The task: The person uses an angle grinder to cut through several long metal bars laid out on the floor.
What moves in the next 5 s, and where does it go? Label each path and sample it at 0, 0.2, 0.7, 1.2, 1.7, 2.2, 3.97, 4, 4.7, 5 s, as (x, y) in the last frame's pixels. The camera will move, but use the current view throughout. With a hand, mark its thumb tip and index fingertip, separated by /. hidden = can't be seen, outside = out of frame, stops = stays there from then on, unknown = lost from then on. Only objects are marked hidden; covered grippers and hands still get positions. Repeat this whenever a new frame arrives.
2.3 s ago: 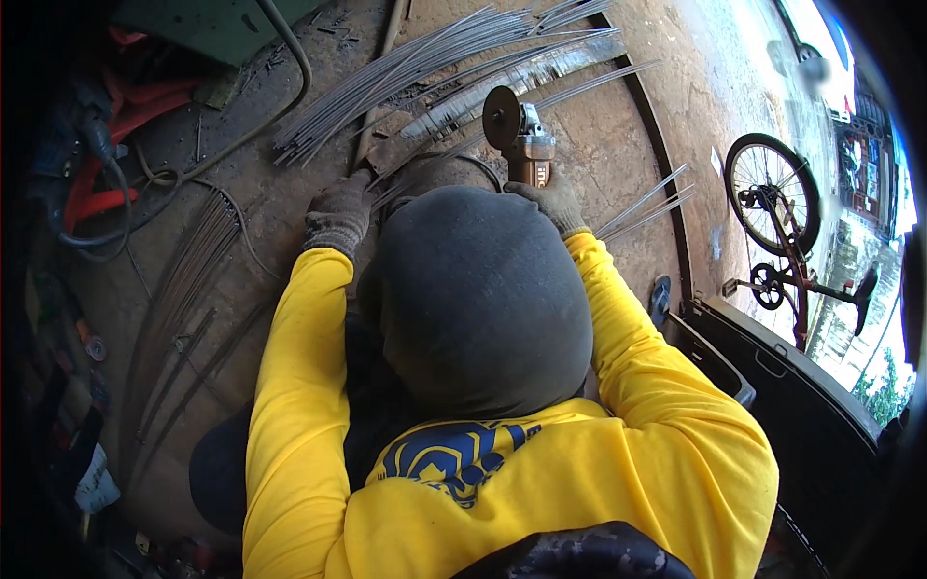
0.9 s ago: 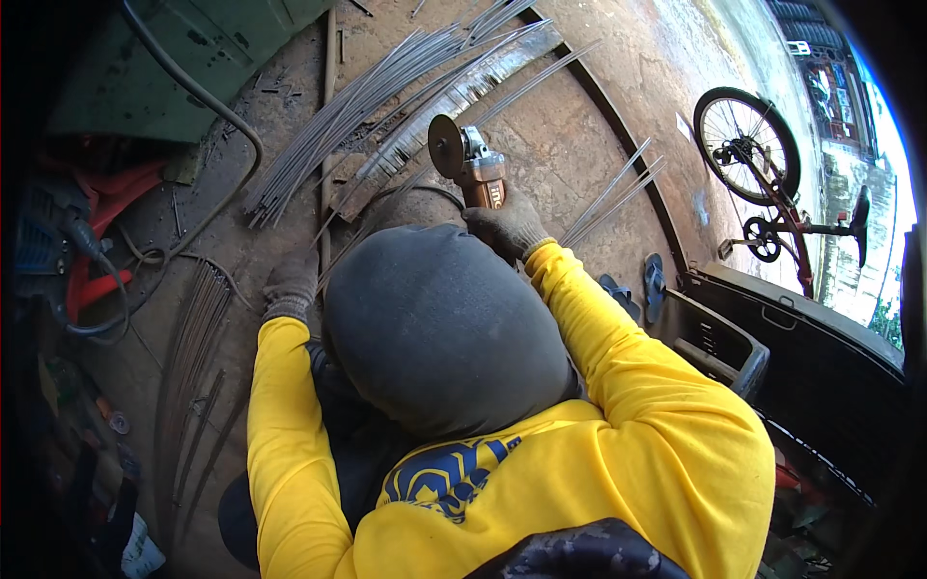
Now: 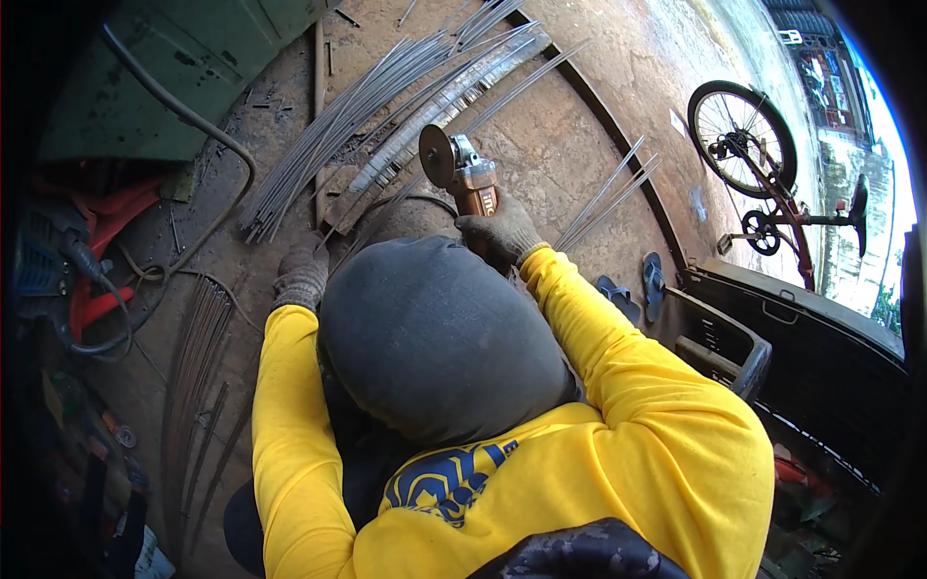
angle grinder: (468, 175) (476, 177) (476, 177) (468, 178) (470, 177) hidden (435, 173) stops
thin metal rod: (394, 149) (404, 149) (405, 149) (397, 150) (397, 149) (397, 150) (380, 180) stops

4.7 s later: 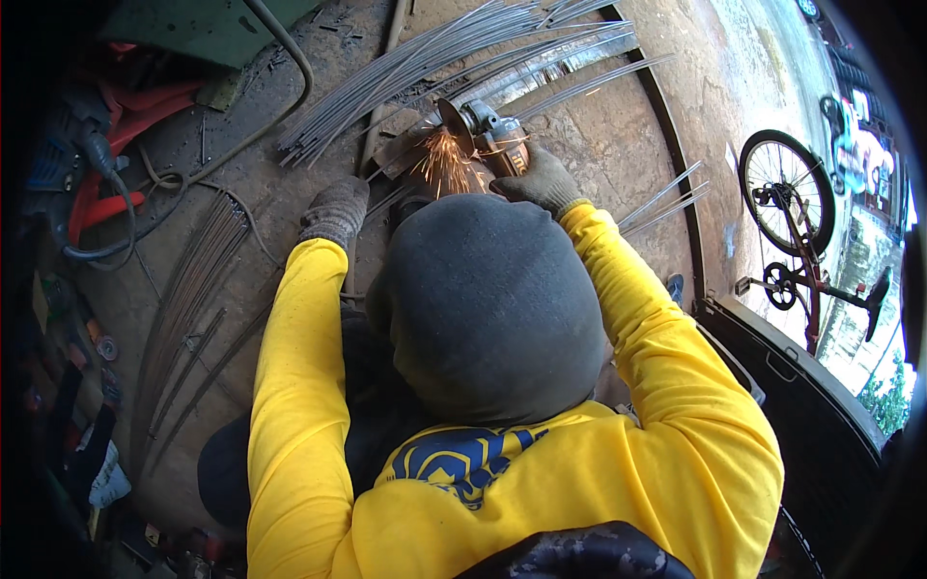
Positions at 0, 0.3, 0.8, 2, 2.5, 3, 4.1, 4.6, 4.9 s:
angle grinder: (495, 138) (496, 135) (518, 137) (521, 137) (512, 138) stops
right hand: (496, 185)/(517, 153) (495, 182)/(516, 152) (512, 187)/(532, 159) (516, 185)/(535, 159) (511, 183)/(529, 153) (509, 181)/(528, 150) stops

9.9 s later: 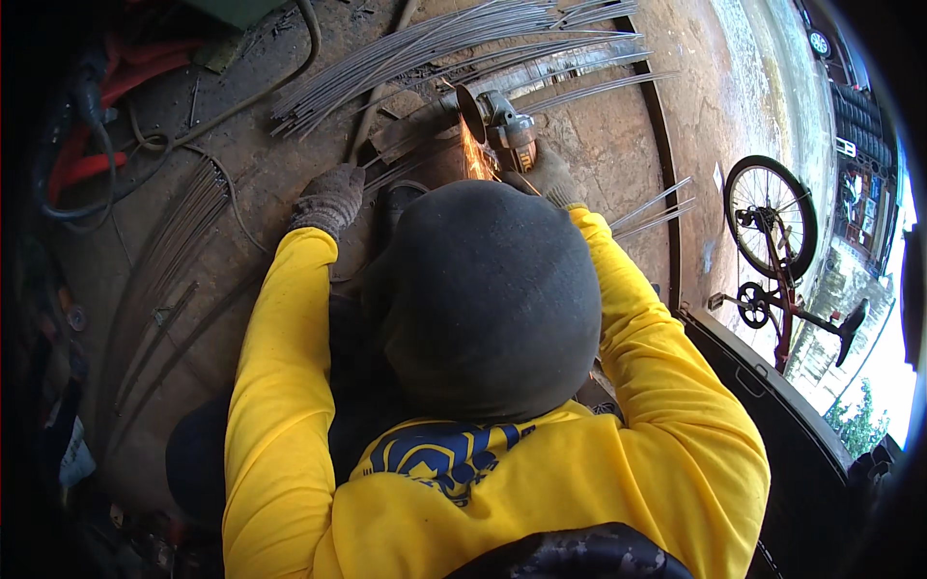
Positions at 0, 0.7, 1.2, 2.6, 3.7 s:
angle grinder: (508, 130) (511, 135) (526, 136) (477, 66) (566, 133)
thin metal rod: (437, 120) (439, 122) (441, 116) (422, 109) hidden
left hand: (358, 166)/(345, 175) (360, 165)/(347, 174) (358, 164)/(345, 167) (408, 202)/(402, 178) (340, 178)/(326, 172)
right hand: (501, 177)/(528, 144) (504, 180)/(527, 149) (510, 179)/(532, 157) (465, 92)/(467, 72) (538, 160)/(540, 143)

